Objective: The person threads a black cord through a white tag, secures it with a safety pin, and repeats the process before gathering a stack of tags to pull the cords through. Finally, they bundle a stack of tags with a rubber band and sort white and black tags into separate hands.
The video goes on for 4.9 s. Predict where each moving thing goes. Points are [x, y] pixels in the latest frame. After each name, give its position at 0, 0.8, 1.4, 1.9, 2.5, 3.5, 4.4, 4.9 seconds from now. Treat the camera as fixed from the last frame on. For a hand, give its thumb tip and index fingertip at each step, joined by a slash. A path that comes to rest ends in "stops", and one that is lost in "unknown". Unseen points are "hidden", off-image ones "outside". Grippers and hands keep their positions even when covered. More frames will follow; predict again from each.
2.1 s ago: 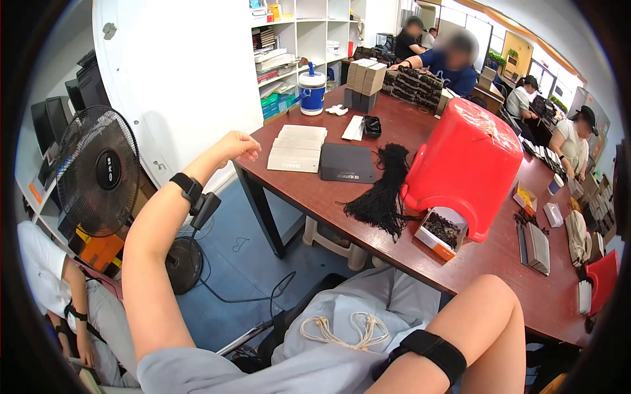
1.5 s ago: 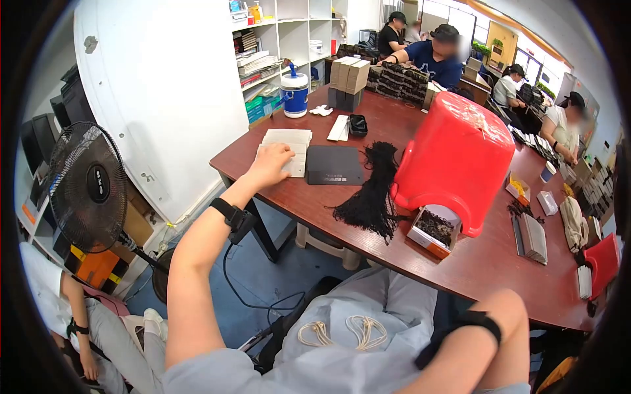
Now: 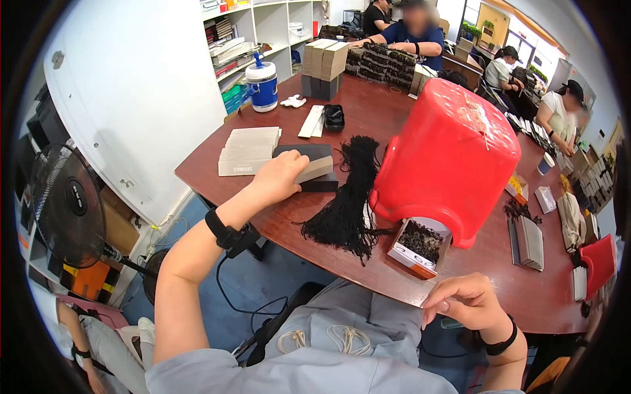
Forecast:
bunch of white tags: [313, 168] [409, 203] [418, 207] [421, 151] [445, 161] [440, 154] [428, 155] [428, 155]
bunch of black tags: [317, 184] [452, 217] [498, 243] [510, 187] [507, 187] [514, 185] [519, 197] [507, 185]
left hand: [298, 191]/[302, 168] [421, 231]/[411, 211] [436, 230]/[430, 208] [444, 180]/[437, 159] [452, 185]/[450, 165] [458, 174]/[452, 157] [446, 175]/[442, 158] [445, 174]/[441, 158]
right hand: [438, 306]/[424, 306] [438, 229]/[425, 209] [467, 249]/[479, 231] [483, 195]/[493, 181] [485, 185]/[494, 175] [485, 179]/[494, 173] [485, 201]/[494, 190] [478, 188]/[486, 178]

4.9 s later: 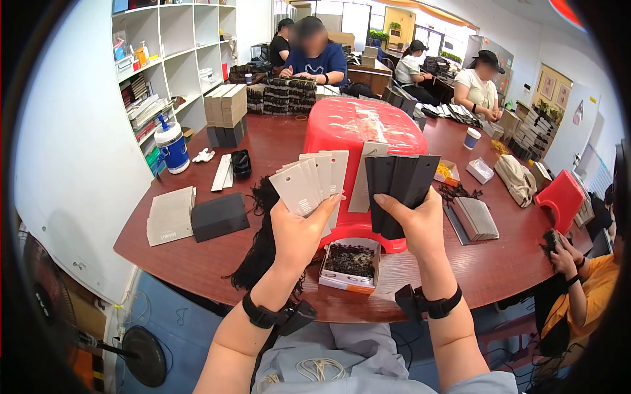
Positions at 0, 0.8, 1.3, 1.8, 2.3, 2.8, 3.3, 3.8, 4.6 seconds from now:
bunch of white tags: [313, 184] [335, 179] [332, 172] [318, 179] [335, 180] [334, 183] [316, 179] [335, 178] [300, 182]
bunch of black tags: [400, 188] [401, 182] [415, 188] [413, 190] [404, 199] [402, 200] [406, 193] [410, 188] [438, 189]
left hand: [336, 196]/[329, 181] [350, 193]/[343, 176] [354, 184]/[348, 170] [343, 192]/[334, 176] [359, 196]/[353, 175] [362, 202]/[354, 179] [343, 187]/[333, 168] [360, 195]/[355, 177] [329, 185]/[324, 170]
right hand: [379, 197]/[387, 184] [388, 183]/[391, 170] [401, 185]/[405, 172] [393, 196]/[402, 185] [386, 204]/[395, 196] [385, 205]/[392, 193] [396, 191]/[405, 181] [391, 184]/[398, 175] [423, 186]/[430, 179]

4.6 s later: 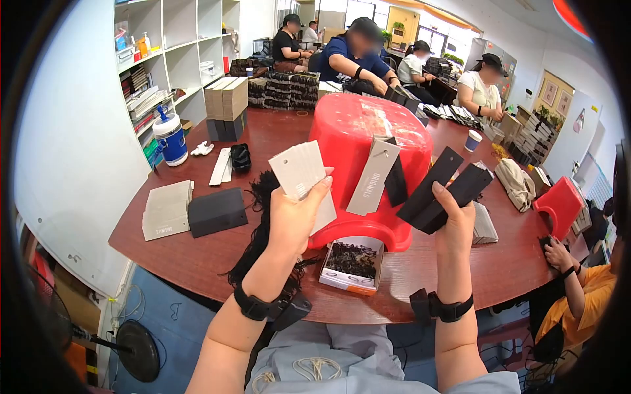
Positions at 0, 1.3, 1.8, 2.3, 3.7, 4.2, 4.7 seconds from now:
bunch of white tags: [303, 179] [349, 168] [311, 174] [316, 177] [329, 171] [349, 170] [346, 162]
bunch of black tags: [444, 191] [429, 187] [421, 191] [428, 185] [416, 183] stops
left hand: [334, 183]/[329, 168] [369, 181]/[364, 164] [335, 179]/[329, 163] [338, 186]/[333, 172] [355, 177]/[346, 162] [370, 182]/[365, 166] [369, 175]/[365, 164]
right hand: [429, 187]/[436, 181] [400, 192]/[408, 180] [395, 200]/[401, 187] [407, 183]/[414, 170] [409, 179]/[410, 165] [404, 173]/[407, 162] unknown

